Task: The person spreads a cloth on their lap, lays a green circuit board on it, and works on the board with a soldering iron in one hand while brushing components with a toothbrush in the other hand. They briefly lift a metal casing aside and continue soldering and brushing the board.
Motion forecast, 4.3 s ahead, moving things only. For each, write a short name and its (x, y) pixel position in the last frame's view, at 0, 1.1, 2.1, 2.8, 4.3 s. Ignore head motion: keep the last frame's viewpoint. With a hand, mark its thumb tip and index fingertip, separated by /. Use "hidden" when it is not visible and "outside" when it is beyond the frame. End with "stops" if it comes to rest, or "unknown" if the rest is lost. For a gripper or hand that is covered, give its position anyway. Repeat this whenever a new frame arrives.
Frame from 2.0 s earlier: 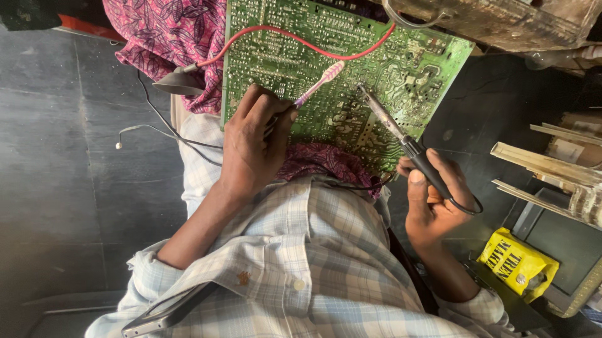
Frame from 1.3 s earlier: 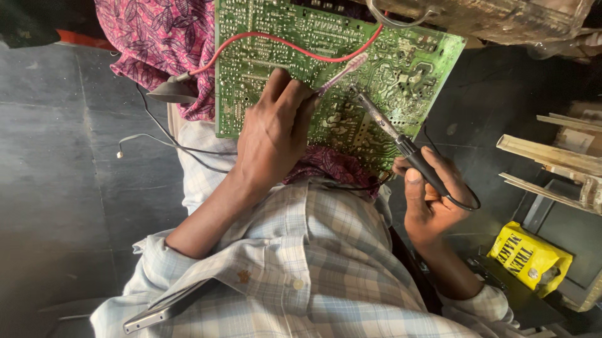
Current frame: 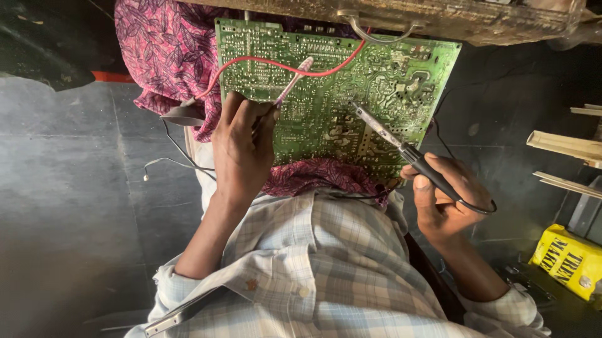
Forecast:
pink and white toothbrush: (287, 90) (306, 101) (327, 97) (308, 106) (331, 108)
black-handled soldering iron: (406, 151) (406, 149) (393, 157) (410, 156) (402, 151)
left hand: (271, 111)/(268, 108) (291, 120)/(285, 117) (310, 118)/(307, 114) (292, 125)/(291, 119) (315, 126)/(314, 120)
right hand: (422, 175)/(431, 155) (420, 172)/(431, 152) (395, 176)/(412, 157) (420, 178)/(433, 159) (414, 174)/(429, 156)

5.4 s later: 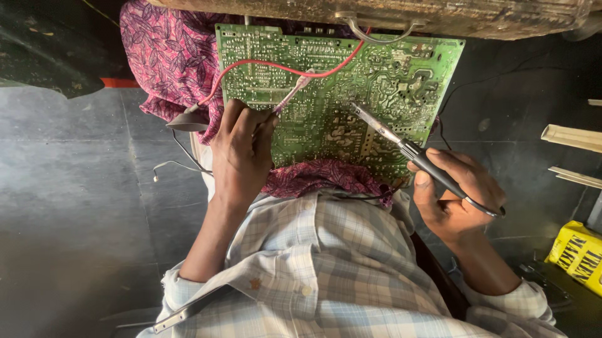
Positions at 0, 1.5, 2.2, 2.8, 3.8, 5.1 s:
pink and white toothbrush: (285, 100) (294, 99) (293, 106) (326, 107) (263, 111) (319, 103)
black-handled soldering iron: (408, 148) (412, 147) (402, 149) (401, 147) (421, 146) (391, 155)
left hand: (270, 118)/(267, 113) (278, 120)/(276, 115) (280, 126)/(276, 123) (314, 123)/(309, 119) (252, 131)/(248, 130) (310, 126)/(308, 123)
right hand: (421, 167)/(435, 151) (426, 168)/(439, 150) (413, 170)/(429, 152) (412, 169)/(428, 152) (439, 166)/(448, 147) (405, 179)/(420, 162)

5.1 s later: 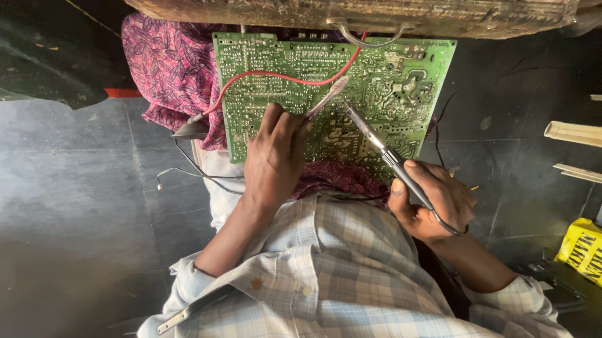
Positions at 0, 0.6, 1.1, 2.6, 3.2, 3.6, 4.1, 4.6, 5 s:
pink and white toothbrush: (317, 107) (285, 118) (287, 132) (327, 145) (324, 143) (315, 130) (321, 120) (324, 117) (326, 101)
black-handled soldering iron: (389, 156) (411, 153) (402, 151) (455, 88) (464, 76) (467, 69) (469, 50) (472, 49) (455, 59)
left hand: (309, 130)/(307, 126) (272, 138)/(270, 135) (276, 150)/(272, 145) (313, 160)/(311, 154) (315, 159)/(312, 152) (305, 149)/(300, 142) (313, 135)/(303, 133) (318, 129)/(308, 127) (315, 118)/(307, 118)
right hand: (404, 179)/(419, 163) (424, 174)/(440, 156) (412, 171)/(428, 154) (496, 86)/(492, 86) (512, 65)/(512, 65) (518, 56)/(533, 47) (529, 28)/(530, 31) (534, 30)/(524, 43) (512, 38)/(508, 38)

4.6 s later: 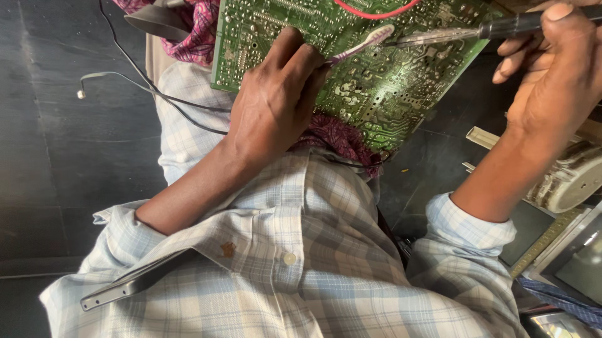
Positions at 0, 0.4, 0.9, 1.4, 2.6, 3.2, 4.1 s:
pink and white toothbrush: (341, 56) (349, 37) (342, 68) (308, 63) (312, 73) stops
black-handled soldering iron: (493, 30) (481, 34) (532, 59) (484, 63) (403, 125) (396, 125) (465, 111)
left hand: (328, 70)/(317, 64) (329, 55)/(319, 52) (297, 88)/(322, 71) (290, 84)/(285, 79) (295, 91)/(287, 86) stops
right hand: (559, 28)/(542, 40) (545, 29)/(540, 28) (597, 83)/(563, 79) (546, 73)/(543, 66) (405, 152)/(411, 144) (400, 151)/(397, 145) (495, 137)/(514, 125)

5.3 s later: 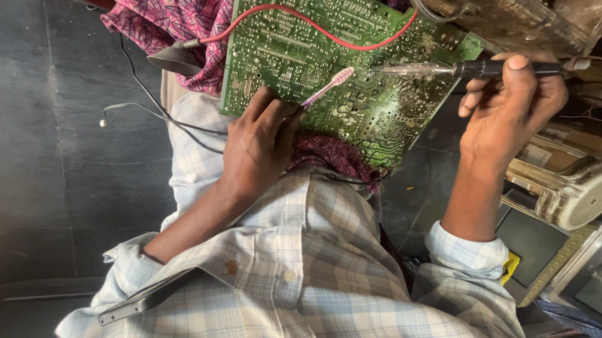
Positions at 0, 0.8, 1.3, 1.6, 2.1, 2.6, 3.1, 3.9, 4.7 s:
pink and white toothbrush: (317, 96) (316, 97) (315, 97) (316, 97) (316, 97) (320, 95) (336, 63) (299, 51) (301, 75)
black-handled soldering iron: (467, 69) (469, 65) (471, 59) (471, 56) (470, 57) (460, 49) (455, 55) (484, 80) (435, 118)
left hand: (300, 117)/(294, 108) (301, 116)/(295, 110) (302, 116)/(294, 109) (302, 115)/(295, 109) (303, 116)/(295, 109) (305, 112)/(298, 106) (319, 79)/(312, 77) (284, 91)/(294, 85) (285, 94)/(281, 89)
right hand: (522, 61)/(519, 68) (526, 63)/(533, 62) (528, 53)/(529, 54) (527, 46)/(516, 63) (530, 49)/(518, 60) (517, 42)/(507, 53) (507, 43)/(495, 53) (545, 95)/(523, 92) (457, 137)/(468, 121)

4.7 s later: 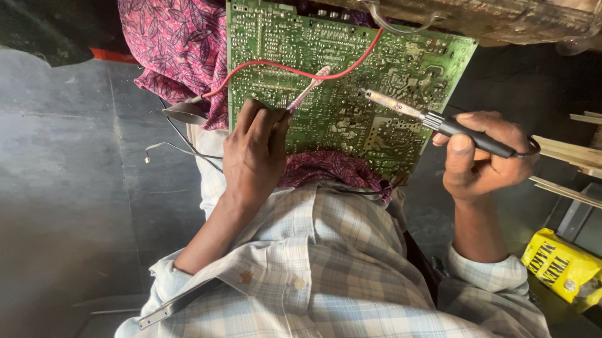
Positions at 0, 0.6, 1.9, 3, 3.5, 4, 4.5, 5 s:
pink and white toothbrush: (299, 100) (301, 99) (322, 99) (295, 103) (335, 88) (259, 83) (264, 98) (346, 90)
black-handled soldering iron: (435, 121) (388, 149) (384, 148) (380, 149) (380, 148) (385, 153) (381, 150) (381, 149)
left hand: (287, 118)/(282, 114) (288, 116)/(284, 111) (306, 114)/(302, 110) (277, 116)/(273, 113) (313, 96)/(317, 91) (240, 93)/(240, 87) (247, 109)/(245, 103) (324, 95)/(321, 88)
right hand: (458, 137)/(471, 120) (392, 173)/(414, 158) (383, 175)/(401, 162) (378, 176)/(395, 162) (377, 177)/(394, 161) (386, 180)/(405, 166) (378, 176)/(395, 163) (378, 176)/(395, 163)

